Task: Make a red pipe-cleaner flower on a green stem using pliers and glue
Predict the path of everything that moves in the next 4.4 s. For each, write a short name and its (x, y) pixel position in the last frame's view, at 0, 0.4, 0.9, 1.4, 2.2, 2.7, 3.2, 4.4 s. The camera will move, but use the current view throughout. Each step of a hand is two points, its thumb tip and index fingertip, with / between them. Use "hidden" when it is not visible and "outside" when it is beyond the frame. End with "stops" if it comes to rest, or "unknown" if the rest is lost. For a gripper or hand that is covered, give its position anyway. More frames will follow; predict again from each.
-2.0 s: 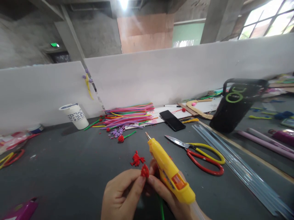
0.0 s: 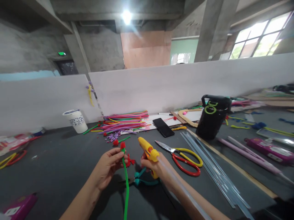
yellow hot glue gun: (149, 153) (148, 163) (147, 166) (145, 152) (137, 158) stops
red pipe-cleaner flower with long green stem: (126, 172) (136, 172) (127, 157) (109, 171) (113, 173) (110, 173) (119, 173) (129, 173)
left hand: (127, 154)/(124, 152) (130, 154)/(128, 154) (125, 152)/(123, 152) (117, 151)/(115, 151) (119, 152)/(118, 154) (116, 151)/(115, 153) (121, 155)/(121, 155) (128, 160)/(127, 160)
right hand: (141, 163)/(142, 161) (136, 170)/(140, 168) (137, 172)/(139, 171) (149, 160)/(152, 160) (146, 159)/(147, 156) (117, 167)/(119, 162) (130, 152)/(127, 151) (139, 172)/(135, 177)

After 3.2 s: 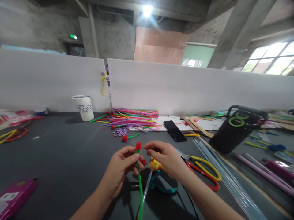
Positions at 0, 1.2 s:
red pipe-cleaner flower with long green stem: (140, 175) (150, 176)
left hand: (142, 154)/(141, 153) (149, 160)/(146, 160)
right hand: (148, 151)/(144, 150) (160, 176)/(157, 183)

